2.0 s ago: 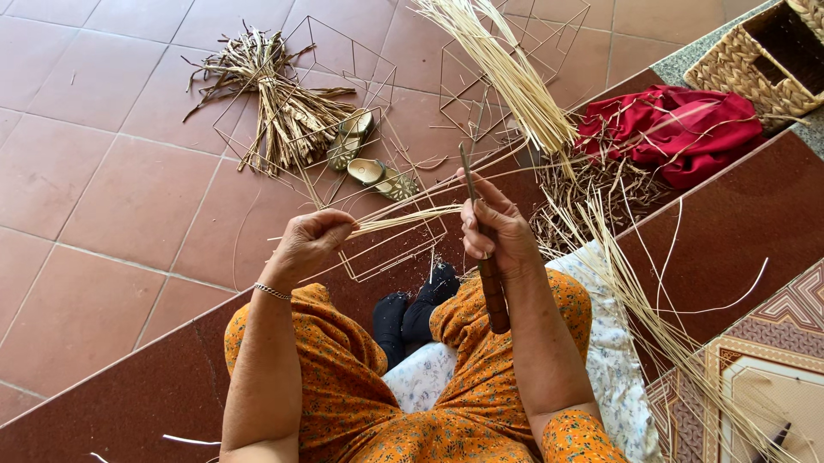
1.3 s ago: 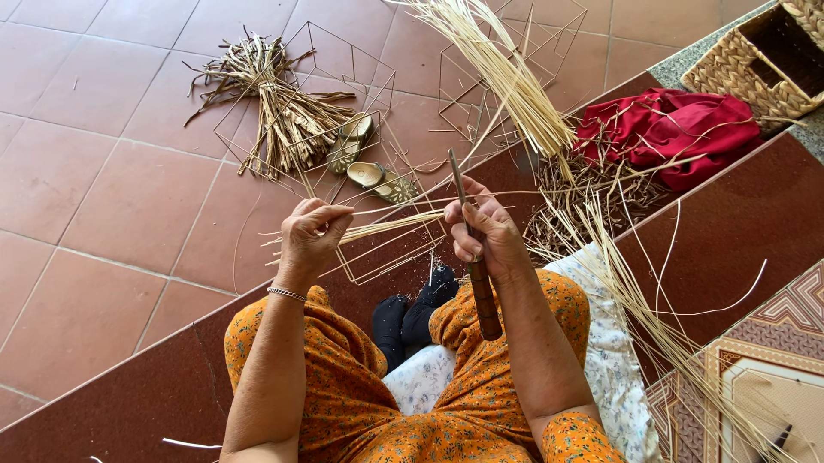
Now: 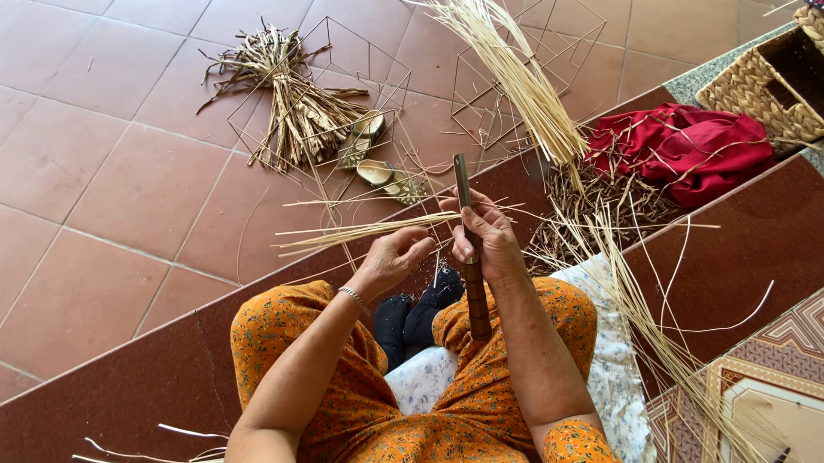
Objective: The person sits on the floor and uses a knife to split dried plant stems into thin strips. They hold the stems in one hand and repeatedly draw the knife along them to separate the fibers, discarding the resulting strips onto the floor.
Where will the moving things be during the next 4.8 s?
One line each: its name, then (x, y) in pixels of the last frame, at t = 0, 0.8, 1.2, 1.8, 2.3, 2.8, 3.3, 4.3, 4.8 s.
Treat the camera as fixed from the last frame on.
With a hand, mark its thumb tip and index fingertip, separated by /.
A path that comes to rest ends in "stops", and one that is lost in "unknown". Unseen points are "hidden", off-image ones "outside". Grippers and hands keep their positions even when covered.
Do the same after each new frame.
knife with wooden handle: (471, 252) (528, 231) (551, 227) (547, 219) (538, 235) (530, 264) (494, 285) (571, 242) (501, 259)
thin pale plant strip: (412, 199) (435, 214) (448, 222) (435, 222) (425, 187) (451, 95) (512, 206) (496, 178) (502, 191)
left hand: (426, 242)/(425, 227) (247, 182)/(257, 174) (375, 168)/(380, 170) (423, 193)/(419, 197) (407, 168)/(411, 166) (426, 168)/(431, 162) (457, 238)/(457, 235) (398, 209)/(401, 203) (416, 217)/(419, 207)
right hand: (470, 207)/(458, 192) (551, 187)/(543, 173) (578, 190)/(581, 177) (564, 189)/(568, 169) (548, 202)/(553, 179) (535, 226)/(527, 186) (485, 249)/(474, 224) (599, 199)/(596, 183) (496, 221)/(492, 195)

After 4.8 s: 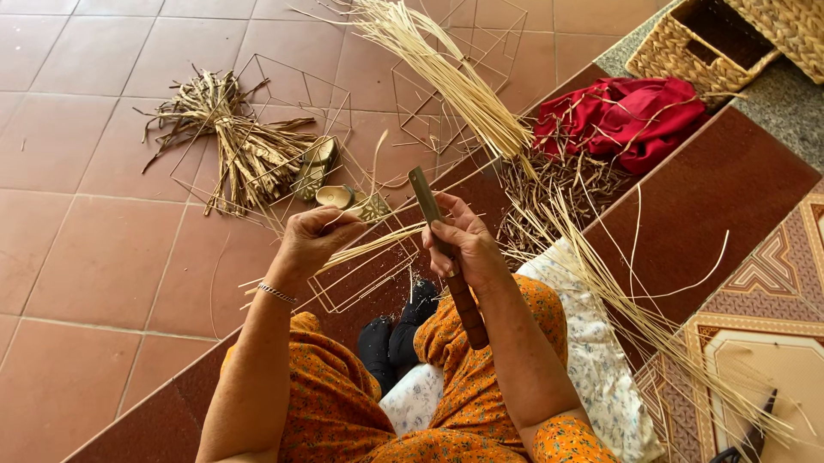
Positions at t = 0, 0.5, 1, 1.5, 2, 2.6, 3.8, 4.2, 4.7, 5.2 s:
knife with wooden handle: (448, 257) (504, 237) (416, 263) (421, 249) (458, 265) (496, 243) (432, 250) (417, 282) (407, 314) (419, 282)
thin pale plant strip: (431, 193) (331, 126) (549, 206) (679, 335) hidden hidden hidden hidden hidden hidden
thin pale plant strip: hidden hidden hidden hidden hidden (364, 258) (381, 216) (373, 220) (348, 209) (414, 212)
left hand: (361, 231)/(362, 221) (321, 208)/(346, 194) (471, 199)/(494, 191) (645, 320)/(711, 323) (391, 199)/(395, 193) (363, 275)/(361, 269) (335, 254)/(341, 252) (363, 247)/(368, 241) (332, 222)/(340, 218) (369, 246)/(369, 240)
right hand: (435, 222)/(429, 198) (526, 195)/(527, 183) (429, 218)/(432, 207) (427, 232)/(425, 219) (466, 232)/(474, 214) (504, 211)/(503, 195) (422, 216)/(414, 177) (402, 263)/(386, 229) (410, 309)/(379, 286) (402, 261)/(393, 226)

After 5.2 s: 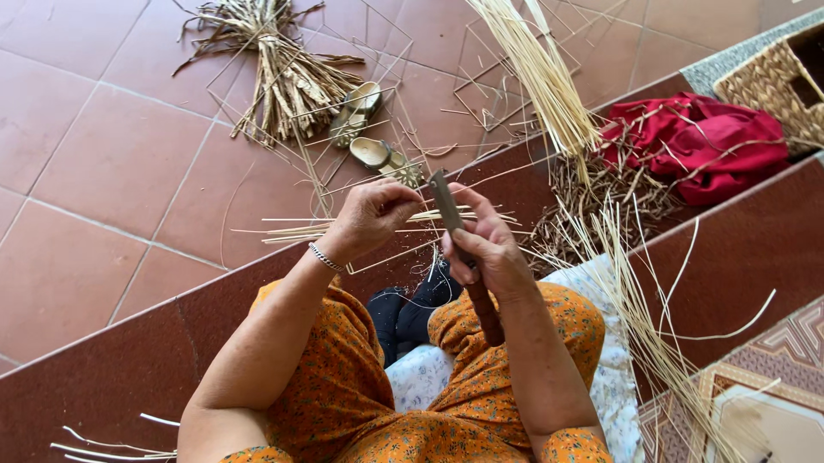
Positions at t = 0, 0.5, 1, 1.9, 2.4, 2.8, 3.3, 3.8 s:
knife with wooden handle: (466, 257) (515, 236) (451, 261) (469, 248) (514, 235) (500, 239) (562, 219) (446, 259)
thin pale plant strip: (476, 183) (450, 189) (482, 193) (457, 193) (428, 189) (406, 198) (366, 173) (407, 215)
left hand: (418, 208)/(419, 201) (368, 215)/(374, 207) (410, 224)/(415, 216) (392, 214)/(394, 210) (336, 211)/(339, 202) (356, 210)/(356, 204) (311, 191)/(309, 190) (414, 219)/(416, 213)
right hand: (455, 232)/(451, 192) (521, 198)/(522, 173) (440, 231)/(433, 210) (461, 214)/(461, 198) (519, 198)/(519, 180) (501, 199)/(502, 183) (584, 182)/(588, 167) (434, 231)/(425, 206)

